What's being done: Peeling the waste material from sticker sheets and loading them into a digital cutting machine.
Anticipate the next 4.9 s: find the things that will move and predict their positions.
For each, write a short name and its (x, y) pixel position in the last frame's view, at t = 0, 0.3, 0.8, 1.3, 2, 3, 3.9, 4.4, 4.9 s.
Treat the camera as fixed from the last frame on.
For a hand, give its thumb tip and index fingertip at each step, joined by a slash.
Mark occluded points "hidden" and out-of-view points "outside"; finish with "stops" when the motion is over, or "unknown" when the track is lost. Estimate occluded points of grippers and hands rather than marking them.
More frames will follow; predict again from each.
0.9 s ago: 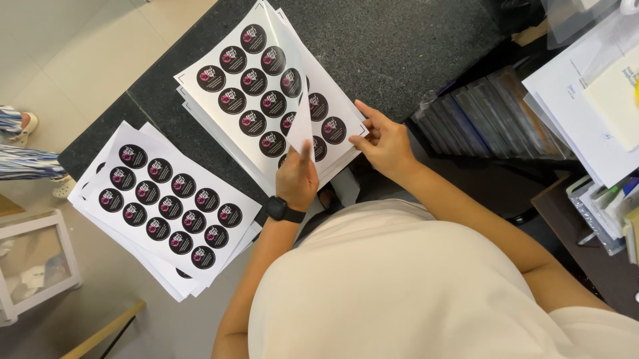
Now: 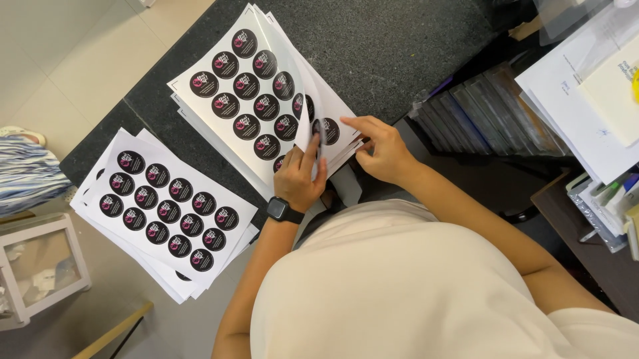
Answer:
stack of white sheets with round black stickers: (264, 104) (262, 105) (264, 104) (264, 104) (265, 103) (266, 104) (281, 109) (291, 117) (271, 98)
left hand: (321, 157)/(314, 137) (321, 157)/(320, 137) (331, 159)/(322, 140) (327, 156)/(327, 138) (317, 157)/(325, 135) (332, 161)/(330, 139) (314, 180)/(313, 159) (325, 184)/(316, 157) (224, 135)/(218, 156)
right hand: (364, 148)/(342, 118) (368, 146)/(344, 110) (373, 141)/(350, 118) (383, 134)/(364, 125) (385, 132)/(361, 116) (381, 144)/(362, 127) (362, 154)/(368, 144) (343, 118)/(339, 122) (370, 116)/(356, 101)

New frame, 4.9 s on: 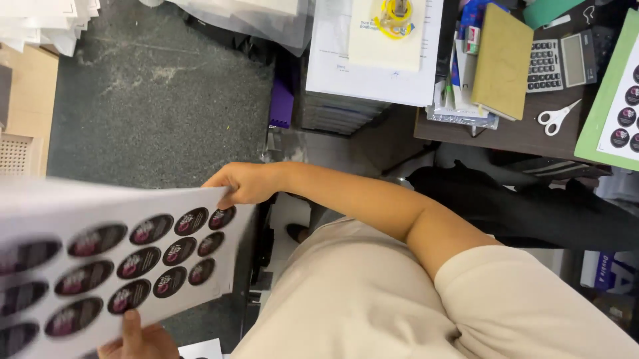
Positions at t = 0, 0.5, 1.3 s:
stack of white sheets with round black stickers: (130, 264) (112, 229) (190, 109)
left hand: (128, 314)/(132, 341) (174, 243)/(130, 242) (198, 165)/(194, 165)
right hand: (219, 208)/(197, 209) (206, 193)/(197, 179) (268, 122)/(261, 99)

